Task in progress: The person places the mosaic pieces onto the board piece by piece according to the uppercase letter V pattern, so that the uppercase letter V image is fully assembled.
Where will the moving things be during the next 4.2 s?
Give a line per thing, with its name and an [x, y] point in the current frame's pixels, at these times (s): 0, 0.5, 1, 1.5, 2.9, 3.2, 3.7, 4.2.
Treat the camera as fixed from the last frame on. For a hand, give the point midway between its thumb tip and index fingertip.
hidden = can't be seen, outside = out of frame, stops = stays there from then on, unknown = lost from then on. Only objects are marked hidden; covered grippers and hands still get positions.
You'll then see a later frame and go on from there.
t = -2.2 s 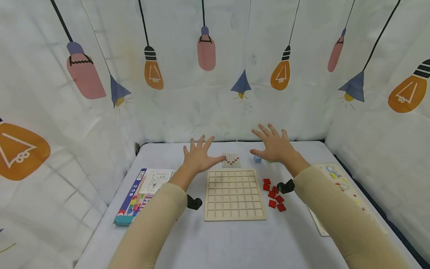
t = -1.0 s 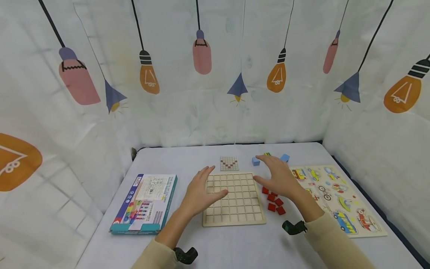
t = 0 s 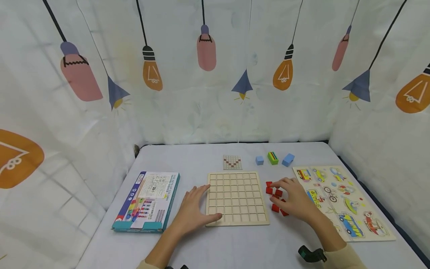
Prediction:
red square mosaic tile: [275, 208] [275, 208] [275, 207] [275, 207] [263, 205] [259, 206] [251, 207] [245, 209]
right hand: [265, 194] [270, 205] [270, 210] [270, 210] [257, 209] [253, 209] [244, 212] [237, 213]

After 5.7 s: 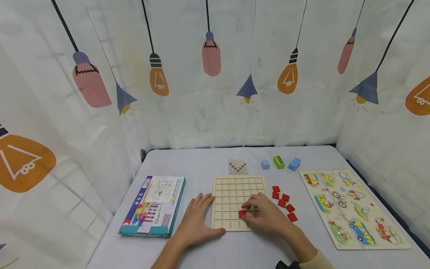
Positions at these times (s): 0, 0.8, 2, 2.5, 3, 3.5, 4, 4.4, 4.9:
red square mosaic tile: [282, 203] [282, 203] [282, 203] [280, 206] [278, 207] [275, 205] [268, 204] [262, 205] [253, 204]
right hand: [236, 216] [252, 207] [272, 205] [271, 209] [270, 210] [267, 209] [260, 208] [253, 209] [244, 209]

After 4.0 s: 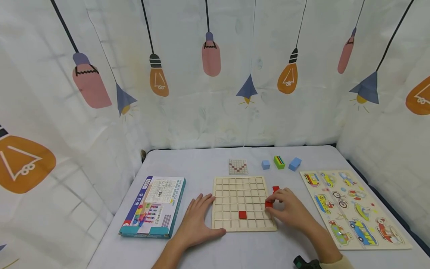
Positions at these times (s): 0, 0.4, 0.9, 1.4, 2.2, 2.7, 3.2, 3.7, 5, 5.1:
red square mosaic tile: [269, 204] [262, 205] [253, 205] [244, 206] [235, 207] stops
right hand: [260, 208] [254, 209] [244, 209] [234, 210] [225, 211] [225, 211] [229, 208] [239, 202] [266, 196] [267, 196]

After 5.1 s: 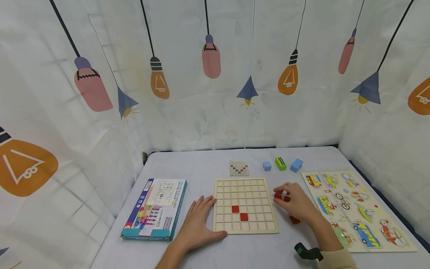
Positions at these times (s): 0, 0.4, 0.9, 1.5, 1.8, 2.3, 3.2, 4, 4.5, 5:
red square mosaic tile: [277, 197] [277, 197] [277, 197] [274, 195] [270, 196] [262, 198] [250, 199] [234, 202] [228, 202] [227, 202]
right hand: [268, 198] [271, 199] [270, 200] [268, 198] [263, 199] [255, 200] [241, 202] [226, 205] [220, 204] [219, 204]

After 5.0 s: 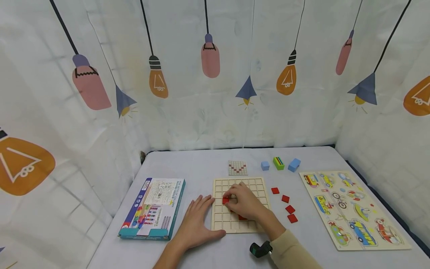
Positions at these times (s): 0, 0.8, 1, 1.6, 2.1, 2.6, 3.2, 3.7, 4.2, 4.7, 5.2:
right hand: [218, 203] [223, 203] [225, 204] [235, 201] [247, 197] [256, 194] [265, 192] [268, 192] [268, 193] [268, 195] [259, 196]

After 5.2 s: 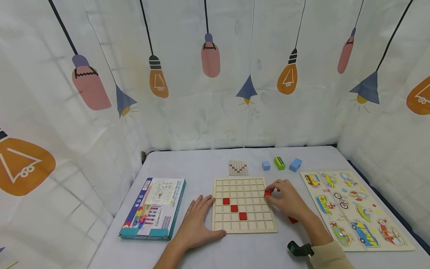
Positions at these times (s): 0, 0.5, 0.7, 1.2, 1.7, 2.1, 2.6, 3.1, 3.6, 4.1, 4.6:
red square mosaic tile: [268, 194] [261, 195] [259, 195] [252, 195] [245, 197] [240, 197] [231, 197] [223, 194] [219, 193] stops
right hand: [260, 197] [253, 198] [251, 198] [244, 199] [237, 200] [231, 200] [222, 200] [214, 196] [210, 195] stops

